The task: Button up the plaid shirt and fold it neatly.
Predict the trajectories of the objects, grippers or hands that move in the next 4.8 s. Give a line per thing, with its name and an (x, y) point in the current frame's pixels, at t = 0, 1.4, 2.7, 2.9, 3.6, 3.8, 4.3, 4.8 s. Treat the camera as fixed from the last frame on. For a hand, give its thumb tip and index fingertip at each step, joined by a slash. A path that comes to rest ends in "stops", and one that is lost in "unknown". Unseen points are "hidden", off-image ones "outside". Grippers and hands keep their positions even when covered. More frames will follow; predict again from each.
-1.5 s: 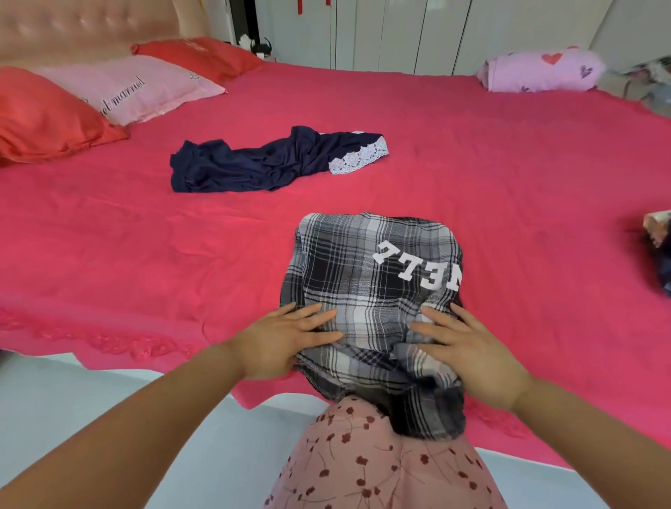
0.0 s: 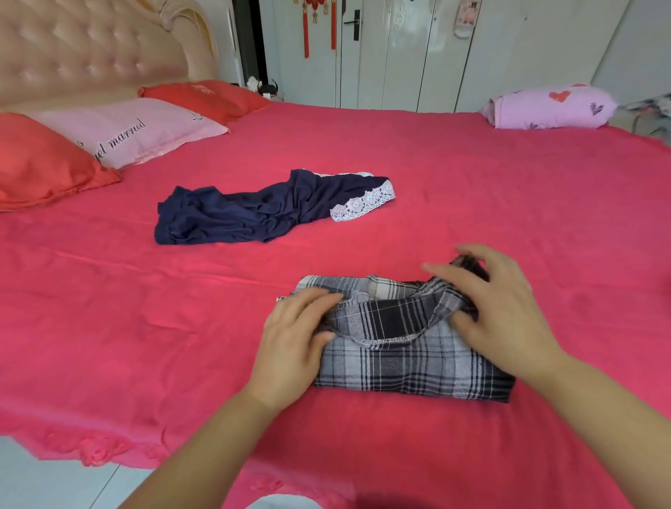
black and gray plaid shirt: (398, 338) (388, 335) (533, 343) outside outside outside outside outside
left hand: (330, 333)/(335, 305) (370, 310)/(357, 284) (398, 257)/(377, 253) (538, 247)/(504, 240) outside outside outside outside
right hand: (454, 316)/(431, 275) (425, 315)/(434, 296) (618, 323)/(619, 321) outside outside outside outside outside

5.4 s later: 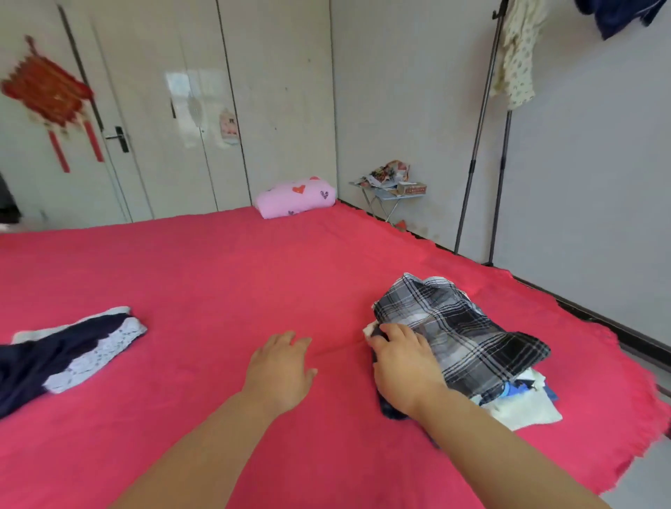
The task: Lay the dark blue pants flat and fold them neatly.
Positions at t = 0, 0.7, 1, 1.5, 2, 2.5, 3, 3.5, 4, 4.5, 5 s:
dark blue pants with white lace cuffs: (52, 357) (52, 357) (52, 357) (52, 357) (71, 423) (205, 443) (140, 439) (119, 498) (151, 467) (148, 390) (120, 434)
left hand: (317, 360)/(310, 326) outside outside outside outside outside outside outside outside unknown
right hand: (380, 357)/(370, 337) outside outside outside outside/(13, 506) outside/(174, 472) outside/(139, 475) outside/(111, 469) (202, 387)/(191, 356) (219, 292)/(211, 268) (86, 371)/(50, 358)

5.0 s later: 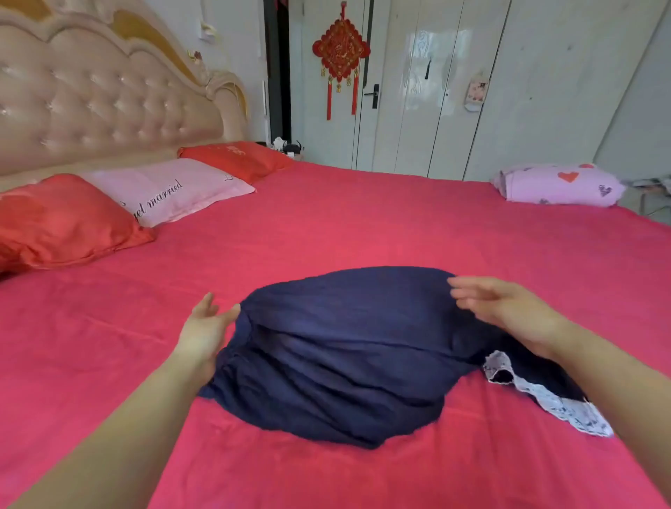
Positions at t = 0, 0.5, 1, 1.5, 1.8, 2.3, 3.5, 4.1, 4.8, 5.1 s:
dark blue pants with white lace cuffs: (383, 352) (391, 354) (390, 327) (385, 376) (389, 384) (434, 428) (382, 399) (367, 355) (332, 352) (347, 366)
left hand: (236, 306)/(208, 293) (238, 375)/(220, 374) (198, 336)/(179, 328) (330, 474)/(318, 382) (334, 472)/(313, 379) (337, 460)/(321, 398) (219, 398)/(193, 375) (241, 312)/(224, 321) (223, 341)/(201, 317) (165, 356)/(128, 351)
right hand: (466, 307)/(447, 283) (433, 398)/(441, 362) (491, 258)/(495, 249) (449, 465)/(462, 407) (575, 414)/(547, 394) outside/(647, 504) (374, 418)/(365, 408) (408, 339)/(405, 315) (332, 379)/(326, 351) (300, 495)/(305, 459)

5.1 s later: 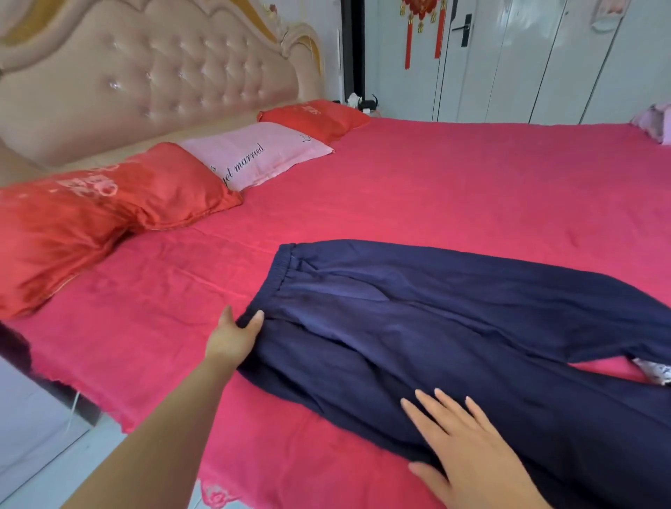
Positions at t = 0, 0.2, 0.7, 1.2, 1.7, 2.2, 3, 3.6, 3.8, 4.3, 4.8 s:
dark blue pants with white lace cuffs: (461, 346) (452, 344) (455, 363) (445, 368) (484, 365) (475, 354) (511, 356) (512, 340) (502, 343) (500, 350) (490, 376)
left hand: (261, 316)/(227, 308) (261, 323)/(243, 319) (349, 380)/(338, 333) (542, 445)/(524, 372) (603, 469)/(543, 449) (573, 353)/(551, 313) (539, 356)/(516, 325) (559, 362)/(523, 326) (558, 362)/(523, 327) (558, 362)/(530, 338) (566, 428)/(544, 371)
right hand: (415, 490)/(412, 445) (393, 442)/(382, 402) (409, 449)/(398, 402) outside/(649, 450) outside outside outside outside outside outside outside

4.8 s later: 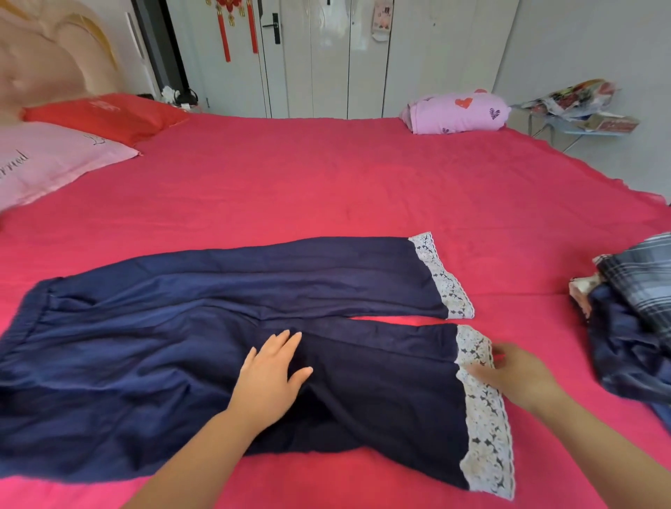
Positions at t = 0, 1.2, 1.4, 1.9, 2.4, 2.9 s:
dark blue pants with white lace cuffs: (252, 341) (239, 350) (252, 363) (254, 366) (254, 354) (257, 374)
left hand: (308, 360)/(296, 323) (300, 391)/(288, 347) (303, 422)/(291, 370) (262, 381)/(253, 339) (257, 388)/(244, 347) (121, 456)/(115, 403)
right hand: (465, 364)/(474, 367) (505, 387)/(506, 395) (552, 418)/(564, 431) (362, 363)/(358, 324) (407, 331)/(413, 307) (437, 439)/(457, 434)

